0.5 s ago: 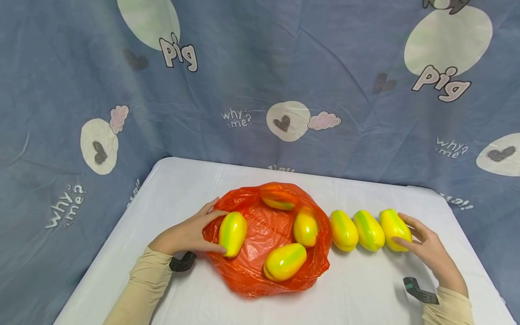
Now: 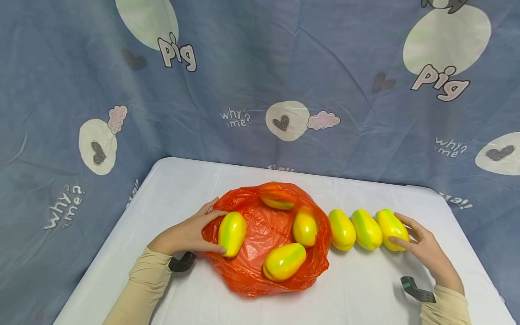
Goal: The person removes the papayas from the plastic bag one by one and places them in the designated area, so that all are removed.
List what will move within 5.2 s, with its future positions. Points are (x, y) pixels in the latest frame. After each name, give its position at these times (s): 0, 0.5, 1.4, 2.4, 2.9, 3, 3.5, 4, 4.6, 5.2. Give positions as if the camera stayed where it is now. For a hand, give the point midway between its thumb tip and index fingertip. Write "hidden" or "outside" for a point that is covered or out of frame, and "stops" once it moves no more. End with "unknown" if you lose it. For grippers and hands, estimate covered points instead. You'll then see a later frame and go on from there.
right hand: (382, 223) (381, 223) (385, 220) (332, 207) (284, 206) (275, 207) (245, 210) (229, 217) (222, 225) (223, 224)

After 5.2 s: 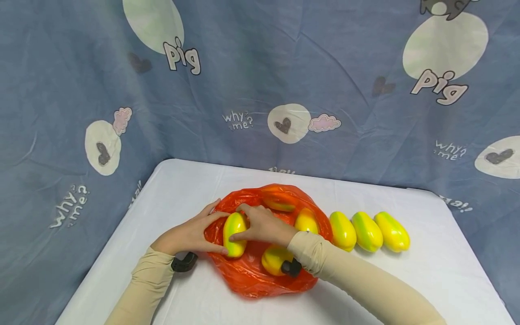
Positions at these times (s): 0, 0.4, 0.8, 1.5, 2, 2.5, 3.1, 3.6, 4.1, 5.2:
yellow-green papaya: (235, 235) (245, 234) (243, 236) (249, 230) (258, 220) (280, 210) (313, 207) (338, 203) (368, 201) (420, 218)
right hand: (225, 225) (234, 223) (231, 226) (237, 221) (249, 210) (275, 202) (310, 199) (335, 196) (365, 197) (419, 214)

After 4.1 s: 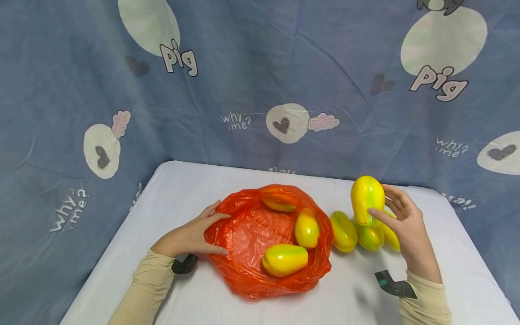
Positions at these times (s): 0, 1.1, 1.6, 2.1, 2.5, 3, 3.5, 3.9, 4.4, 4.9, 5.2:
yellow-green papaya: (368, 200) (422, 216) (424, 225) (419, 229) stops
right hand: (365, 196) (420, 213) (422, 220) (418, 223) (417, 224) (417, 225) (414, 224) (416, 225) (423, 223) (425, 218) (412, 212)

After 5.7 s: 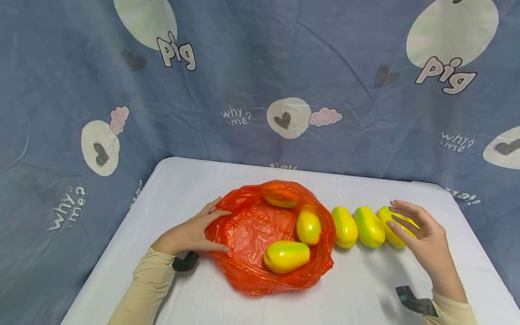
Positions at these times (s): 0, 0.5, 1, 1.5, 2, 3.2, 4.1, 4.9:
yellow-green papaya: (287, 256) (287, 256) (287, 256) (287, 256) (287, 256) (282, 258) (284, 248) (300, 229)
right hand: (381, 212) (348, 219) (310, 226) (283, 239) (270, 245) (264, 260) (267, 244) (292, 222)

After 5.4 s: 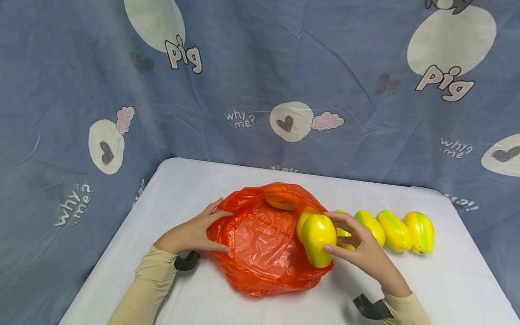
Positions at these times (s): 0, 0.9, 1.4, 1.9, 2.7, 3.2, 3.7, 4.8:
yellow-green papaya: (319, 240) (350, 254) (353, 270) (352, 274) stops
right hand: (316, 229) (348, 242) (347, 254) (347, 256) (348, 256) (347, 256) (347, 256) (358, 254)

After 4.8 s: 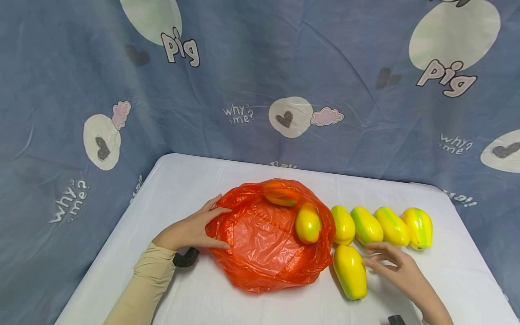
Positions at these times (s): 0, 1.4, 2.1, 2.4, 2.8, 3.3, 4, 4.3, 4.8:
right hand: (356, 250) (327, 212) (289, 208) (282, 211) (283, 214) (284, 218) (279, 221) (279, 221) (284, 214)

